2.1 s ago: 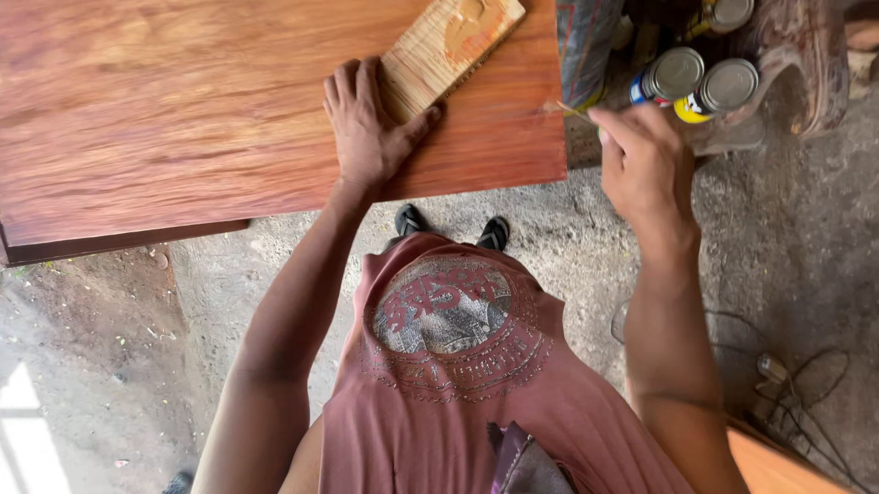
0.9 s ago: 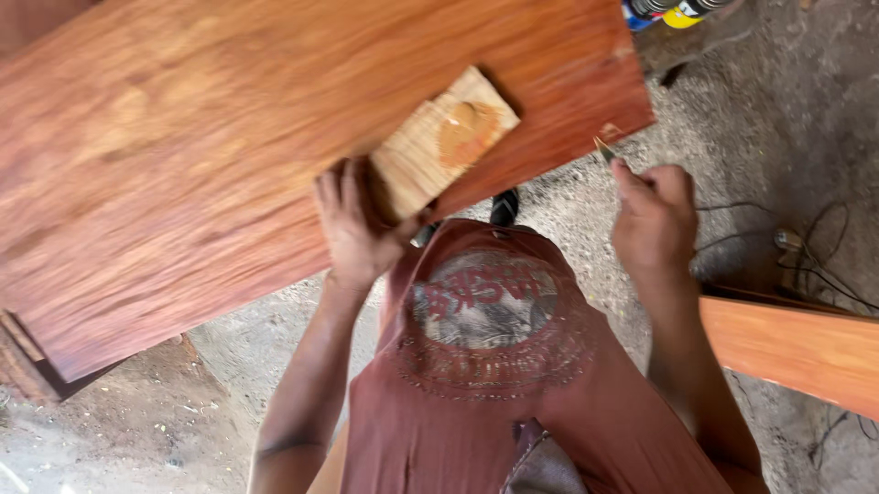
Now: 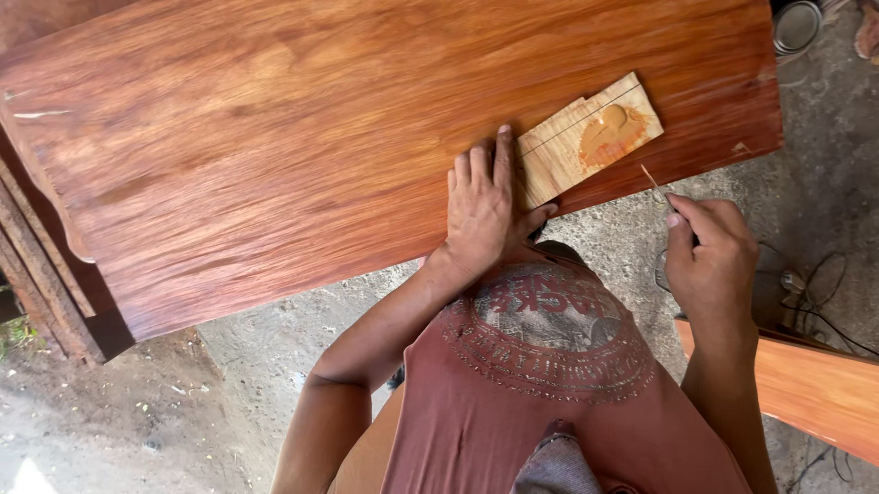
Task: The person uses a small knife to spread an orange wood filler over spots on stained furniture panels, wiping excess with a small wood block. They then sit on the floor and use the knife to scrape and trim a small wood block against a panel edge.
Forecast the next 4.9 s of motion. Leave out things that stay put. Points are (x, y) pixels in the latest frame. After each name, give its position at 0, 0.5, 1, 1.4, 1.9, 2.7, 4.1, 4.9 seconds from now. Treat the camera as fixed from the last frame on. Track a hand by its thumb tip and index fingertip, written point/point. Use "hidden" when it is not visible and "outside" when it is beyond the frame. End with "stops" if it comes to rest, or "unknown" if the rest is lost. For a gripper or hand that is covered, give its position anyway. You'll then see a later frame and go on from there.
small wood block with orange filler: (584, 143) (577, 136) (575, 131) (726, 190) (857, 230) outside outside outside
small knife with dark handle: (662, 192) (629, 212) (684, 200) (765, 233) (819, 276) outside outside outside
left hand: (555, 211)/(501, 126) (545, 208)/(494, 125) (555, 192)/(498, 132) (682, 256)/(629, 182) (791, 280)/(768, 202) outside outside outside
right hand: (674, 216)/(673, 199) (640, 229)/(638, 213) (691, 217)/(693, 197) (772, 248)/(768, 228) (813, 289)/(806, 278) outside outside outside

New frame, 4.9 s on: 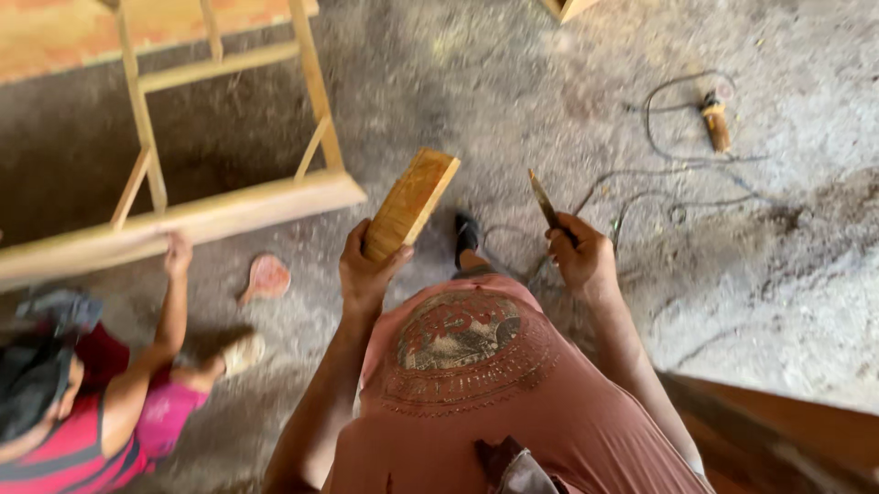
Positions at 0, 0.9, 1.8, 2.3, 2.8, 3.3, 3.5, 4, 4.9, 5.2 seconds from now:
small wood block with orange filler: (411, 206) outside outside outside outside outside outside outside outside outside
small knife with dark handle: (547, 209) (661, 1) outside outside outside outside outside outside outside outside
left hand: (407, 246)/(373, 222) outside outside outside outside outside outside outside outside outside
right hand: (557, 230)/(552, 215) (665, 13)/(661, 13) outside outside outside outside outside outside outside outside

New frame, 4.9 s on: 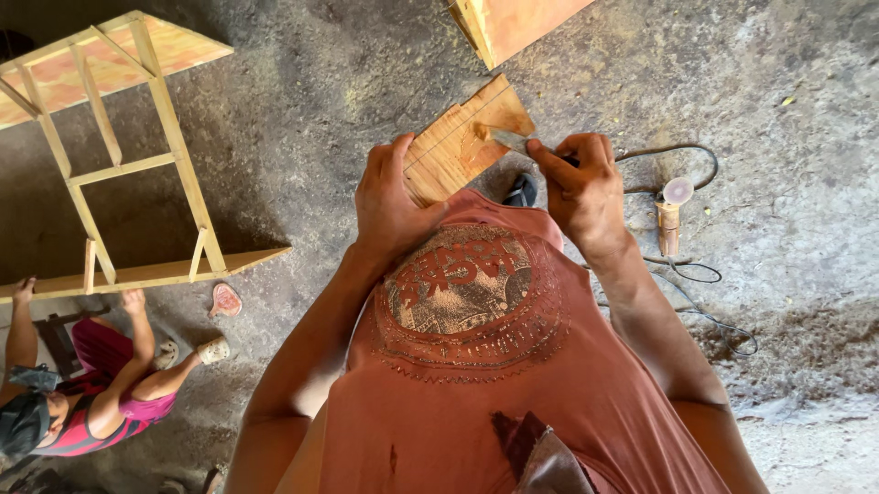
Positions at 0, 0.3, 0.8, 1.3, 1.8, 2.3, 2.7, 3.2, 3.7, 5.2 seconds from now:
small wood block with orange filler: (466, 141) (497, 136) (680, 31) outside outside outside hidden hidden outside outside
small knife with dark handle: (521, 144) (575, 139) (865, 105) outside outside hidden hidden hidden outside outside
left hand: (448, 199)/(409, 135) (473, 187)/(447, 118) (626, 112)/outside outside outside outside unknown
right hand: (547, 163)/(528, 145) (602, 169)/(586, 144) (859, 129)/(870, 106) outside outside unknown

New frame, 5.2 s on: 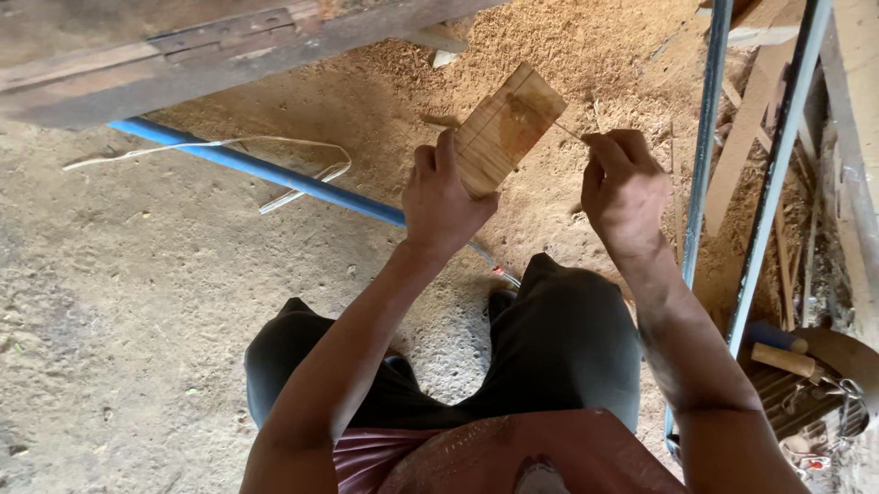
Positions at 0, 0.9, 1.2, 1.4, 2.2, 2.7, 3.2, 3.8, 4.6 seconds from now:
small wood block with orange filler: (504, 130) (558, 162) (567, 426) hidden hidden hidden hidden hidden outside
small knife with dark handle: (571, 133) (648, 175) (852, 376) hidden hidden hidden hidden hidden hidden
left hand: (488, 193)/(449, 124) (518, 236)/(485, 159) outside/(382, 465) unknown
right hand: (602, 144)/(589, 137) (683, 208)/(655, 185) outside unknown

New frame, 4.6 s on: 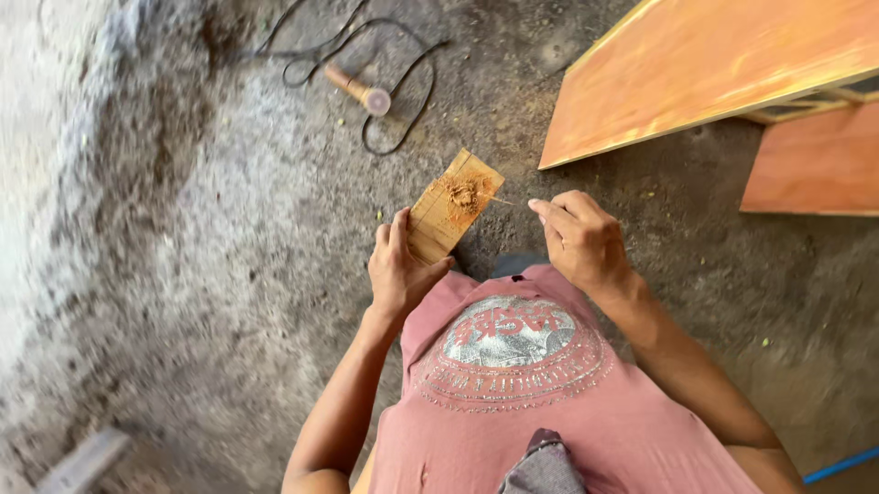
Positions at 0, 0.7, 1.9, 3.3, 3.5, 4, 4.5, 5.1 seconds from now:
small wood block with orange filler: (453, 206) outside outside (587, 62) (585, 68) (585, 70) (582, 76) (578, 79)
small knife with dark handle: (511, 203) outside outside (571, 71) stops
left hand: (449, 262)/(407, 209) outside outside (568, 42)/(607, 41) (566, 46)/(605, 47) (564, 49)/(604, 50) (563, 52)/(602, 54) (560, 55)/(599, 58)
right hand: (548, 217)/(535, 204) outside outside (561, 72)/(570, 74) (558, 75)/(567, 74) stops

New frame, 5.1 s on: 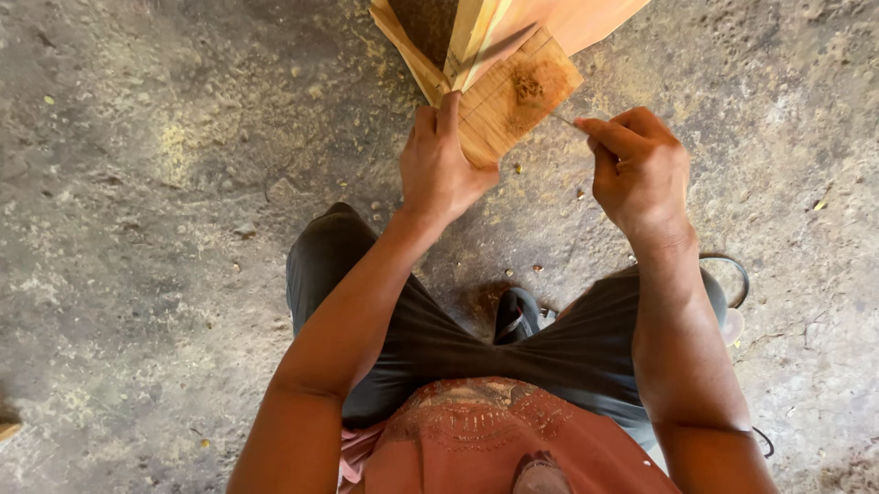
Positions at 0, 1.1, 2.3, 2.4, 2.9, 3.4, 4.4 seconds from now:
small knife with dark handle: (566, 121) (554, 113) (567, 95) (562, 102) (558, 107) (566, 116) (564, 113)
right hand: (589, 139)/(576, 127) (586, 131)/(575, 118) (587, 117)/(578, 102) (581, 126)/(575, 105) (575, 123)/(569, 111) (585, 134)/(580, 119) (596, 135)/(583, 123)

